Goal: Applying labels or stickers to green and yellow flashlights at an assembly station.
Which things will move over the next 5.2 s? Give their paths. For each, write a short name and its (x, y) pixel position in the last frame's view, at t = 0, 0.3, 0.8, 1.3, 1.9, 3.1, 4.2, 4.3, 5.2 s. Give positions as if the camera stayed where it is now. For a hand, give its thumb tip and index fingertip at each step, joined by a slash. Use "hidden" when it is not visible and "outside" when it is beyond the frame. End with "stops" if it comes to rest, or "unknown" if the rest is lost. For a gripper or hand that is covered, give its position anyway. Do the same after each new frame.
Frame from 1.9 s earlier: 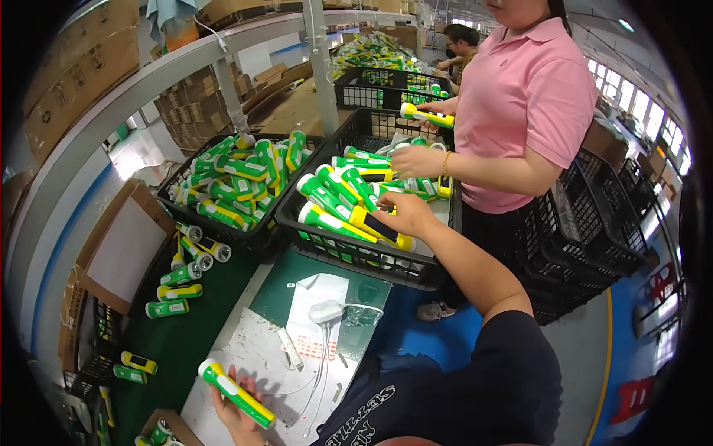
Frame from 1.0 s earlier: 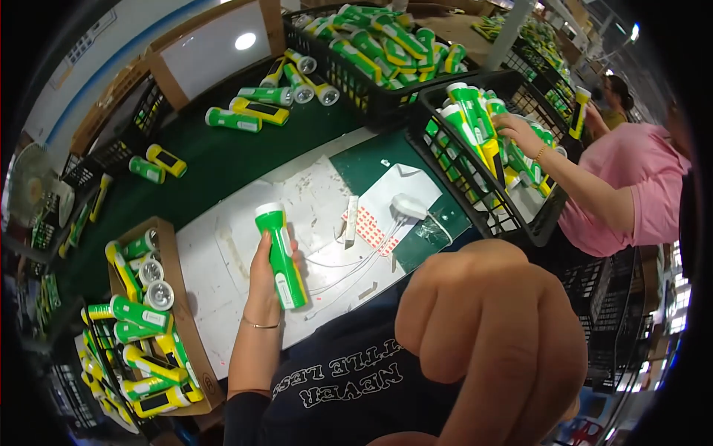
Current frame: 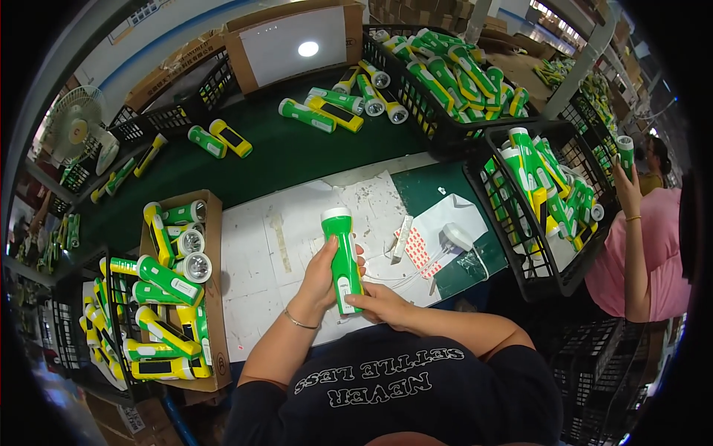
green and yellow flashlight: (343, 261) (346, 262) (345, 262) (350, 291) (356, 290) (328, 261) (328, 267) (325, 271) (312, 250)
white charging cable: (392, 279) (392, 279) (392, 279) (392, 279) (392, 279) (392, 279) (392, 279) (392, 279) (359, 263)
left hand: (331, 237)/(351, 242) (332, 237)/(354, 239) (329, 236)/(352, 236) (334, 238)/(347, 227) (350, 238)/(354, 228) (309, 236)/(327, 232) (329, 246)/(332, 238) (330, 250)/(332, 244) (321, 281)/(305, 257)
right hand: (346, 298)/(341, 303) (346, 298)/(341, 300) (349, 298)/(344, 300) (345, 327)/(340, 332) (345, 326)/(348, 329) (367, 316)/(372, 312) (346, 268)/(377, 269) (357, 249)/(384, 253) (346, 261)/(350, 245)

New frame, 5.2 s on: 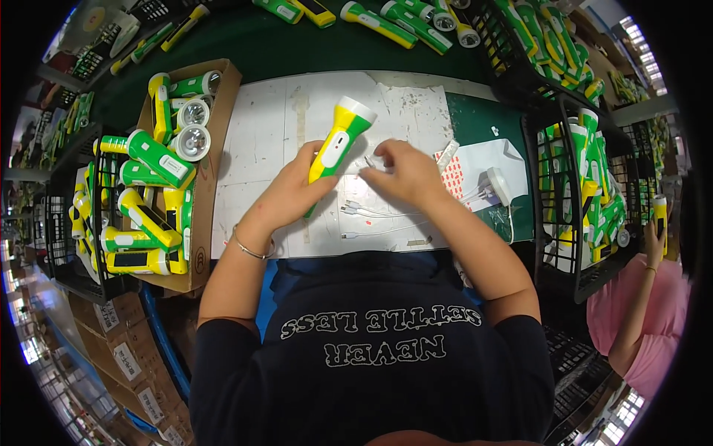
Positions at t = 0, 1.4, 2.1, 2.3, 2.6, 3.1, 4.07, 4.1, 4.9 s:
green and yellow flashlight: (338, 145) (391, 114) (598, 172) (599, 172) (599, 172) hidden hidden hidden hidden
green and yellow flashlight: (379, 25) (379, 25) (379, 25) (396, 35) (411, 11) (399, 144) (382, 160) (382, 162) (373, 178)
white charging cable: (384, 176) (454, 202) stops
left hand: (338, 184)/(326, 151) (373, 147)/(378, 111) (340, 48)/(355, 21) (337, 38)/(353, 19) (372, 38)/(358, 11) (368, 114)/(389, 117) (369, 129)/(383, 138) (370, 130)/(383, 139) (347, 134)/(381, 151)
right hand: (372, 169)/(381, 152) (397, 194)/(397, 179) (594, 187)/(596, 195) (600, 189)/(604, 191) (613, 185)/(616, 180) (378, 196)/(377, 198) (399, 195)/(405, 193) (399, 193)/(405, 192) (366, 199)/(401, 204)

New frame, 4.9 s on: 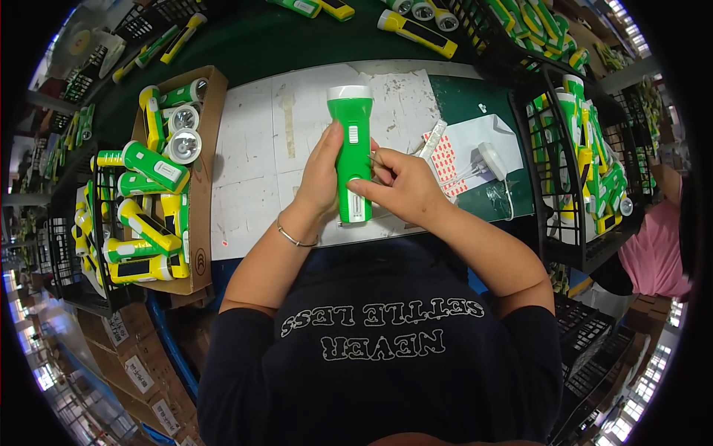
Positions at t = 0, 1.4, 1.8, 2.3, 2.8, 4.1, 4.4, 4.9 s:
green and yellow flashlight: (353, 154) (329, 137) (355, 139) (316, 110) (354, 143) (591, 140) (594, 138) hidden
green and yellow flashlight: (418, 33) (418, 33) (418, 33) (418, 33) (418, 33) (442, 38) (425, 44) (372, 93)
white charging cable: (446, 185) (369, 161) (385, 157) (384, 172) hidden (396, 192) stops
left hand: (331, 124)/(367, 137) (335, 181)/(314, 145) (352, 180)/(334, 138) (334, 151)/(307, 125) (384, 185)/(372, 134) (402, 36)/(410, 27) (372, 58)/(374, 33) (333, 68)/(364, 75)
right hand: (357, 185)/(392, 187) (365, 160)/(365, 154) (376, 156)/(380, 160) (378, 175)/(384, 171) (376, 196)/(379, 148) (579, 167)/(604, 151) (582, 168)/(600, 159) (587, 173)/(598, 164)

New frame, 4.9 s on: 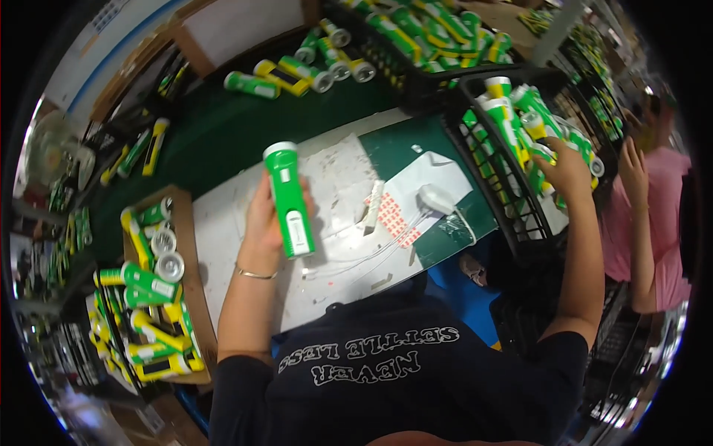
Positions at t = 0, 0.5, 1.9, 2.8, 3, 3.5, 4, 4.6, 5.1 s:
green and yellow flashlight: (290, 200) (300, 242) (291, 251) (276, 268) (289, 269) (291, 258) (265, 268) (277, 248) (301, 234)
white charging cable: (351, 261) (351, 261) (351, 261) (351, 261) (351, 261) (351, 261) (319, 252) (333, 233) (335, 231)
left hand: (265, 170)/(291, 169) (289, 209)/(314, 203) (292, 222)/(297, 216) (277, 236)/(287, 228) (305, 250)/(301, 230) (279, 286)/(269, 262) (271, 291)/(283, 239) (288, 268)/(292, 222) (317, 267)/(291, 219)
right hand: (533, 163)/(543, 147) (316, 280)/(327, 285) (325, 260)/(331, 255) (320, 233)/(343, 231) (319, 232)/(320, 201) (349, 252)/(325, 204) (314, 258)/(315, 243) (330, 233)/(334, 232) (332, 233)/(337, 232)

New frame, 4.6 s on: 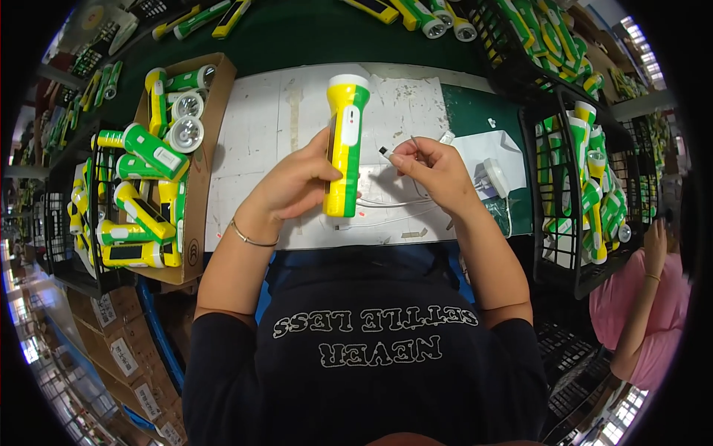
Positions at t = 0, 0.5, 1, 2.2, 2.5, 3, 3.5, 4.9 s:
green and yellow flashlight: (345, 145) (375, 143) (376, 141) (400, 221) (396, 201) (369, 208) (360, 171) (394, 142)
white charging cable: (396, 162) (399, 159) (392, 162) (391, 195) stops
left hand: (336, 177)/(353, 131) (362, 190)/(356, 127) (359, 178)/(351, 121) (370, 279)/(403, 242) (370, 253)/(390, 224) (355, 164)/(400, 194) (346, 135)/(371, 151) (396, 181)/(363, 103)
right hand: (392, 161)/(392, 162) (396, 161)/(398, 163) (389, 159)/(392, 166) (440, 183)/(422, 167) (429, 150)/(418, 148) (415, 143)/(393, 128) (405, 180)/(394, 168) (409, 192)/(376, 199)

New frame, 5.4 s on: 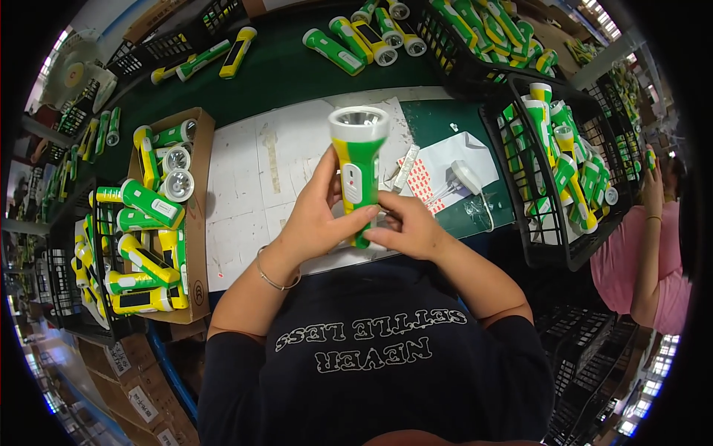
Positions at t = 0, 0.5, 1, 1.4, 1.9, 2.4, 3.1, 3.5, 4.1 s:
green and yellow flashlight: (359, 169) (372, 178) (536, 88) (561, 148) (585, 161) (603, 172) hidden hidden hidden
green and yellow flashlight: (333, 51) (333, 51) (333, 51) (333, 51) (322, 65) (323, 148) (316, 165) stops
left hand: (368, 210)/(344, 140) (296, 193)/(314, 158) (311, 175)/(312, 114) (345, 136)/(344, 102) (339, 67)/(309, 50) (300, 120)/(325, 125) (307, 135)/(329, 145) (326, 139)/(338, 143) (321, 141)/(333, 143)
right hand: (371, 233)/(368, 200) (435, 192)/(433, 139) (558, 136)/(557, 126) (566, 159)/(570, 168) (578, 162)/(588, 156) (507, 159)/(515, 141) (357, 198)/(361, 190) (351, 195)/(356, 191) (327, 193)/(356, 193)

